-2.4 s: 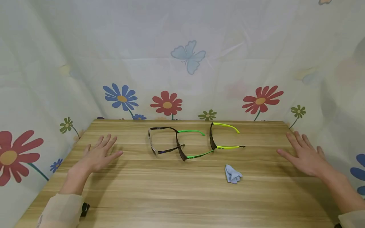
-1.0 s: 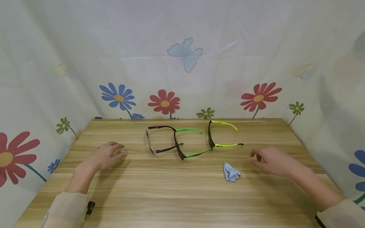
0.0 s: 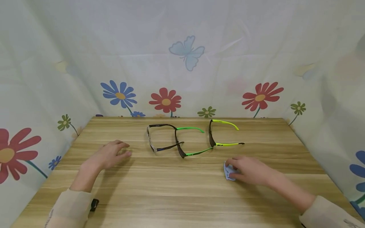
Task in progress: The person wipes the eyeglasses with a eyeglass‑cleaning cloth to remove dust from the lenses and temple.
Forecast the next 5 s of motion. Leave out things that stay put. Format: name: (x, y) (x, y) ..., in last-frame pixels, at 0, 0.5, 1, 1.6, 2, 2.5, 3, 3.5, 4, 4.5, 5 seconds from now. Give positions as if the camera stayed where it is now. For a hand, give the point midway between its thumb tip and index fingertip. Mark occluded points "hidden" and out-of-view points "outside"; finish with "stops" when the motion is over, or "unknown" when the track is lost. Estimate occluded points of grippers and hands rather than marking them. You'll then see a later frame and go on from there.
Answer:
left hand: (135, 148) (139, 147) (143, 147) (151, 147) (156, 147) (167, 149) (170, 149) (165, 149) (163, 150) (163, 151) (167, 154)

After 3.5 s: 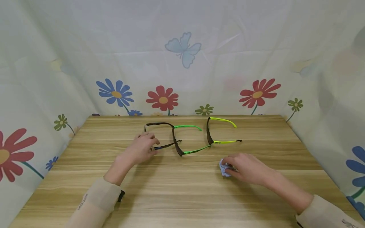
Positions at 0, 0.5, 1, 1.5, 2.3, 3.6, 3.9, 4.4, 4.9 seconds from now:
clear-framed sunglasses with black temples: (149, 136) (150, 136) (149, 136) (147, 143) (145, 148) (154, 161) (157, 160) (164, 156) (170, 148)
left hand: (163, 148) (161, 149) (160, 150) (164, 153) (141, 137) (144, 150) (146, 151) (149, 151) (156, 145)

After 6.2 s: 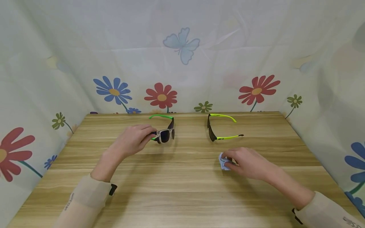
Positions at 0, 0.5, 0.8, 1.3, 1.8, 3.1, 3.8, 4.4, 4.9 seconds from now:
clear-framed sunglasses with black temples: (169, 134) (174, 127) (176, 128) (179, 123) (180, 122) (196, 130) (196, 134) stops
black sunglasses with green temples: (171, 127) (162, 131) (164, 133) (170, 134) (172, 132) (171, 130) stops
light blue cleaning cloth: (225, 161) (224, 161) (223, 159) (220, 156) (219, 155) (198, 135) (194, 136) (199, 133) (192, 135)
left hand: (160, 134) (162, 131) (163, 131) (164, 129) (166, 129) (182, 135) (184, 137) stops
right hand: (225, 161) (224, 160) (223, 158) (222, 156) (222, 155) (200, 140) (194, 140) (199, 138) (193, 140)

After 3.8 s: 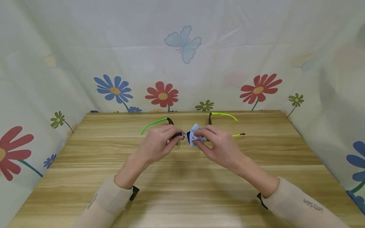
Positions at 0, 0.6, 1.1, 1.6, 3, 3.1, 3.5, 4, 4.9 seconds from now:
light blue cleaning cloth: (196, 135) (201, 132) (194, 134) (199, 131) (196, 136) (198, 135) (201, 134) (211, 129) (211, 129)
right hand: (197, 140) (201, 137) (195, 139) (200, 135) (197, 140) (198, 140) (203, 138) (212, 131) (211, 133)

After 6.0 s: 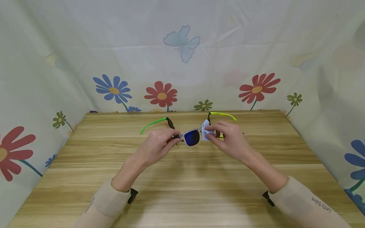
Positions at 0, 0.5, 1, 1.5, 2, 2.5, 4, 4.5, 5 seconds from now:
clear-framed sunglasses with black temples: (201, 134) (201, 134) (201, 134) (202, 134) (201, 134) (202, 138) (201, 148) (202, 146) (201, 143)
light blue cleaning cloth: (208, 130) (211, 130) (212, 130) (210, 131) (214, 131) (208, 132) (206, 149) (208, 148) (208, 145)
right hand: (208, 134) (211, 133) (212, 133) (210, 135) (214, 133) (209, 132) (204, 149) (207, 147) (207, 145)

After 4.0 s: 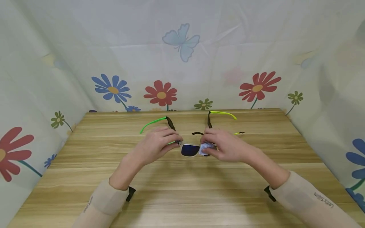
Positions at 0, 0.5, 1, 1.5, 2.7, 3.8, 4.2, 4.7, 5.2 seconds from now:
light blue cleaning cloth: (206, 149) (208, 148) (208, 145) (207, 146) (191, 142) (190, 144) (192, 143) (193, 144) (191, 146)
right hand: (204, 149) (206, 147) (207, 145) (207, 144) (193, 144) (189, 144) (191, 141) (192, 143) (189, 144)

